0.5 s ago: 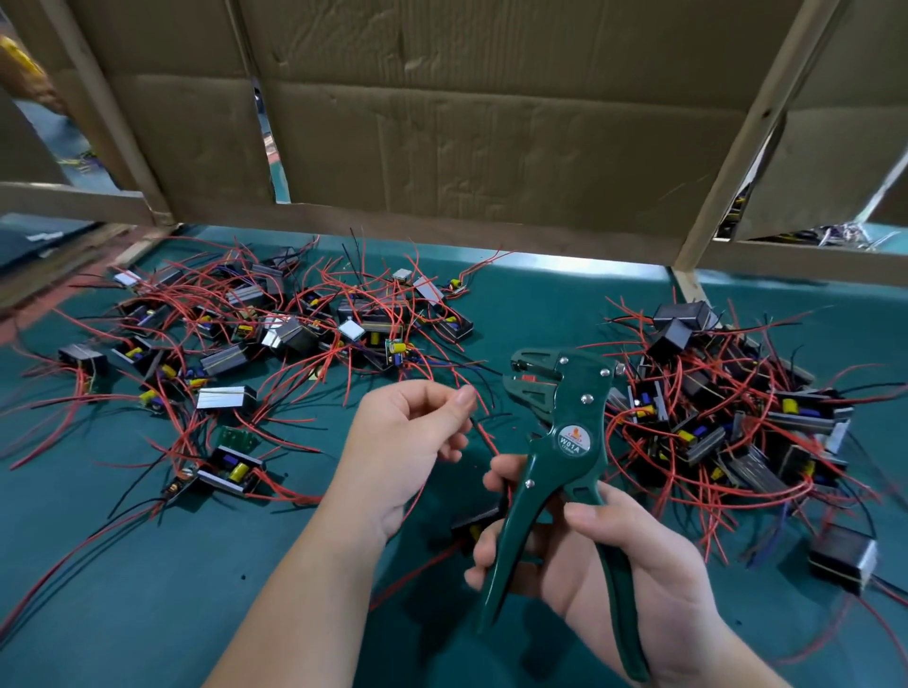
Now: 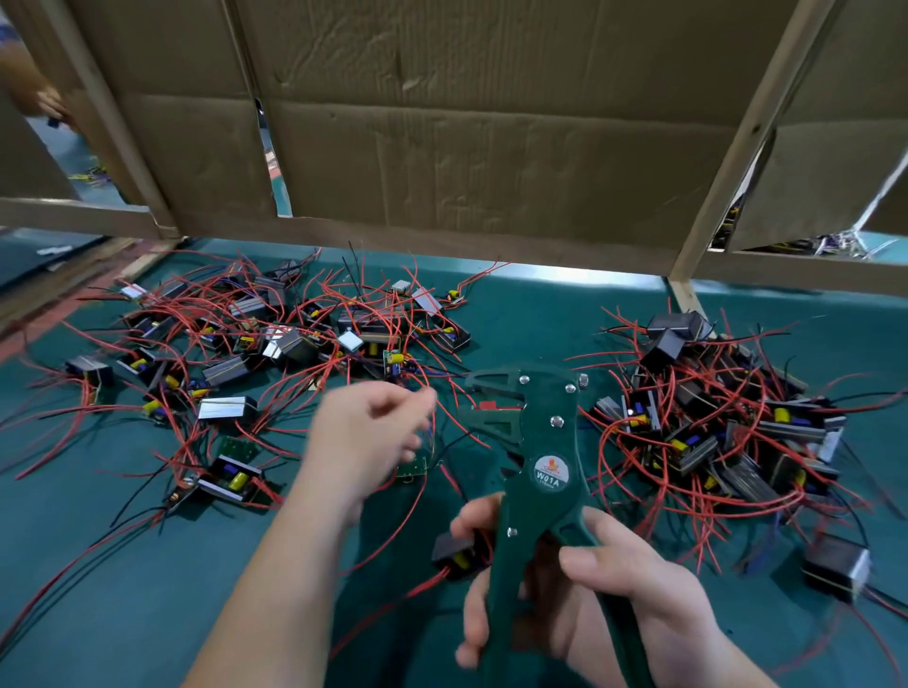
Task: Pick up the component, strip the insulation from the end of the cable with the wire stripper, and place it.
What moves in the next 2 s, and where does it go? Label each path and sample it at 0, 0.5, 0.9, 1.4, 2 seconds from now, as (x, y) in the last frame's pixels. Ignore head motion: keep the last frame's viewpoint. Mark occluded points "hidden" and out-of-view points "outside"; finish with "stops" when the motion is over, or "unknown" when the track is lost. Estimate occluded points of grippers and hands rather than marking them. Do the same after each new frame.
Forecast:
green wire stripper: (593, 445) (627, 433) (655, 424) (645, 430) (611, 427)

